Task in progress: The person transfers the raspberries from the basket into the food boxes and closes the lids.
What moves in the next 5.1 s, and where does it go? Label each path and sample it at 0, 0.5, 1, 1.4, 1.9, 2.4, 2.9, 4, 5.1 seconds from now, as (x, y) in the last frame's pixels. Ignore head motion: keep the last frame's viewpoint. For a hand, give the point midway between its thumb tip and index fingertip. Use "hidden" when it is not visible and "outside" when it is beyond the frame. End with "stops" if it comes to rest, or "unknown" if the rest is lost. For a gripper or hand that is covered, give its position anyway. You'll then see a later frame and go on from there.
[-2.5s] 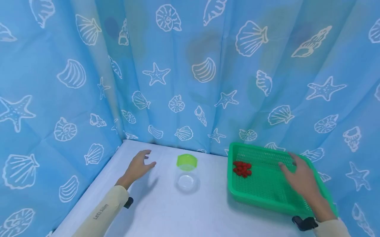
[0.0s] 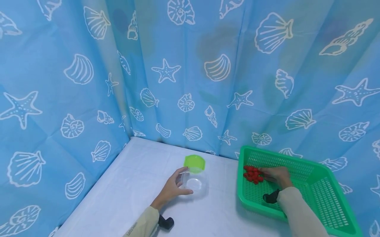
red raspberry: (261, 173) (261, 173) (262, 172) (263, 171) (262, 170) (255, 156) (229, 150) (191, 174) (188, 184)
right hand: (263, 168) (263, 168) (263, 167) (264, 167) (261, 164) (257, 152) (231, 147) (195, 169) (191, 180)

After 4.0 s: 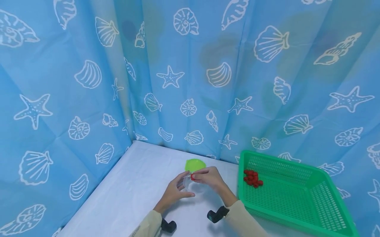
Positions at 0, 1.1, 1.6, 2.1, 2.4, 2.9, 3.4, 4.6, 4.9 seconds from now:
red raspberry: (193, 177) (189, 186) stops
right hand: (196, 172) (192, 183) (193, 182) (219, 152) (246, 150) (259, 165) (260, 171) (258, 169) (259, 166)

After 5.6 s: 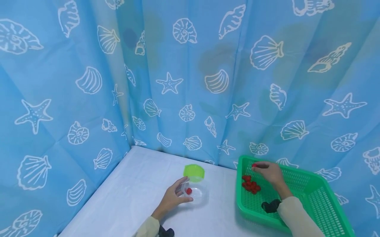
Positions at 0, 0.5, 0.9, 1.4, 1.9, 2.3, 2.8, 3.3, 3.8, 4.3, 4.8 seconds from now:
red raspberry: (254, 167) (241, 159) (219, 160) (199, 177) (195, 187) (194, 190) (194, 190) (194, 195) stops
right hand: (253, 164) (240, 157) (220, 160) (200, 175) (195, 184) (194, 189) (194, 190) (201, 174) (242, 155) (254, 171) (255, 179)

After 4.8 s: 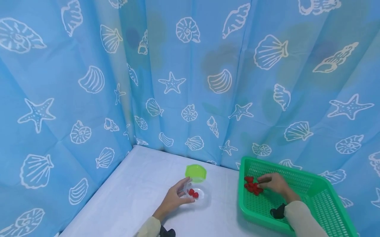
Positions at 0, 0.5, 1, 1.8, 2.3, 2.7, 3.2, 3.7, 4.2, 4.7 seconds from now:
red raspberry: hidden (257, 186) (257, 185) (259, 183) (259, 181) (259, 181) (258, 173) (254, 165) (249, 155) (232, 157)
right hand: (257, 180) (257, 181) (256, 181) (258, 180) (257, 180) (257, 179) (256, 171) (254, 162) (248, 154) (230, 155)

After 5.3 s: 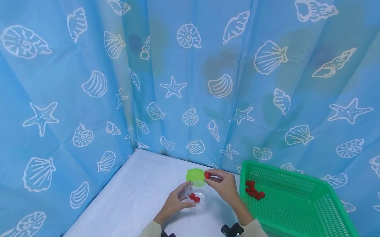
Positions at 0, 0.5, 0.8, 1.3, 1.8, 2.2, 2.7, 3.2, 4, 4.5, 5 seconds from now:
red raspberry: (207, 175) (198, 186) (197, 189) (194, 192) (193, 193) (193, 194) (193, 199) stops
right hand: (207, 173) (199, 183) (197, 185) (194, 189) (193, 191) (194, 191) (210, 170) (245, 157) (254, 176) (253, 181) (253, 182)

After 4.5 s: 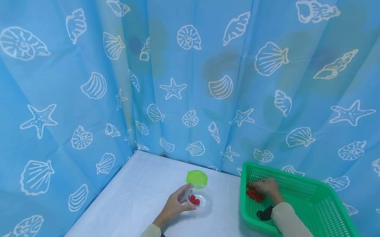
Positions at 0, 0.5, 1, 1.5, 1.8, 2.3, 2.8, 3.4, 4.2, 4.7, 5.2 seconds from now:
red raspberry: hidden (252, 187) (253, 182) (253, 179) (250, 177) (249, 176) (251, 170) (237, 159) (205, 176) (196, 189) (194, 192)
right hand: (254, 183) (254, 184) (255, 176) (254, 174) (251, 173) (248, 174) (250, 168) (238, 158) (206, 174) (198, 185) (195, 188)

